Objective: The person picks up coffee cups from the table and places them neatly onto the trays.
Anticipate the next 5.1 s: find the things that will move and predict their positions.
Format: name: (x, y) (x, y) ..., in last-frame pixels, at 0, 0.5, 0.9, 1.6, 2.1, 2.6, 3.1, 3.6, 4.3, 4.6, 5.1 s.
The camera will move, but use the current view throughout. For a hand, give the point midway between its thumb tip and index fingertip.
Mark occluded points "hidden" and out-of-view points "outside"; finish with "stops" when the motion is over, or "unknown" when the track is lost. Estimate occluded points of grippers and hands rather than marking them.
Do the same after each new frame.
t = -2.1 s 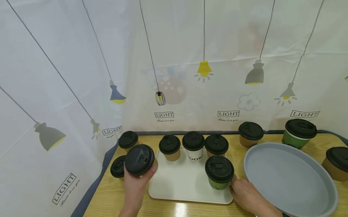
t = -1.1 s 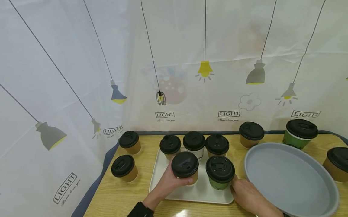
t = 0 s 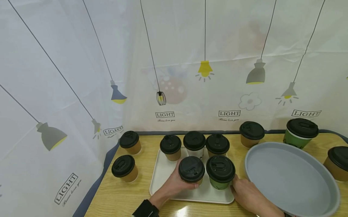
left hand: (194, 167) (194, 168) (194, 167) (180, 163) (171, 161) (157, 157) (130, 156) (121, 161) (124, 164) (127, 164) (132, 162)

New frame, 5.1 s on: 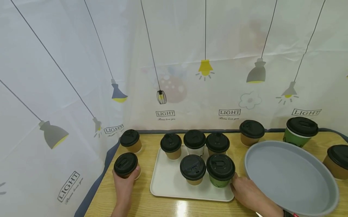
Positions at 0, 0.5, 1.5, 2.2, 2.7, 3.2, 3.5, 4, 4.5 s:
brown paper cup with black lid: (193, 169) (193, 169) (193, 169) (193, 169) (193, 169) (187, 159) (185, 155) stops
brown paper cup with black lid: (127, 166) (144, 165) (165, 170) (166, 170) (166, 170) (162, 160) (160, 156) stops
white rectangular tray: (192, 175) (192, 175) (192, 175) (192, 175) (192, 174) (187, 164) (184, 160) stops
left hand: (132, 161) (150, 162) (169, 166) (167, 166) (155, 173) (151, 166) (150, 162) (150, 160) (158, 167)
right hand: (227, 179) (228, 179) (228, 179) (228, 180) (229, 186) (221, 173) (218, 167) (219, 163) (247, 176)

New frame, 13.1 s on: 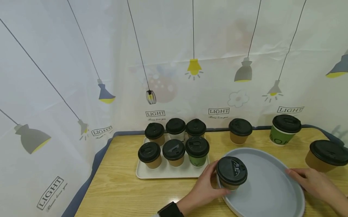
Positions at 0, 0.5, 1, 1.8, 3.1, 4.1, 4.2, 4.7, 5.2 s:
brown paper cup with black lid: (240, 131) (240, 131) (240, 131) (240, 131) (240, 128) (251, 140) (252, 142) (249, 152) (245, 155)
right hand: (282, 169) (283, 159) (262, 133) (240, 126) (238, 123) (248, 136) (248, 138) (245, 147) (241, 149)

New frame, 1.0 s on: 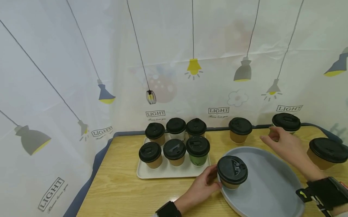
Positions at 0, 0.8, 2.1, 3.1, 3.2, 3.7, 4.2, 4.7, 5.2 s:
brown paper cup with black lid: (240, 130) (240, 130) (240, 127) (251, 139) (252, 141) (249, 150) (245, 153) stops
right hand: (262, 131) (240, 125) (238, 122) (248, 134) (248, 137) (245, 146) (241, 148) (244, 148) (280, 128)

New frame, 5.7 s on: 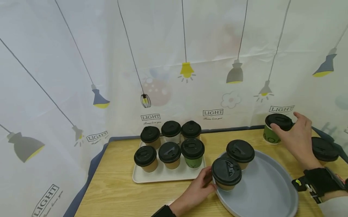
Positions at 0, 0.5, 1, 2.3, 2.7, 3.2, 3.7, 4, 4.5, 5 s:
green paper cup with black lid: (277, 128) (277, 128) (275, 129) (275, 124) (278, 126) (280, 135) (276, 147) (272, 152) (268, 156) (267, 157)
right hand: (280, 118) (277, 116) (274, 118) (275, 115) (278, 118) (279, 127) (274, 138) (268, 142) (264, 147) (263, 147)

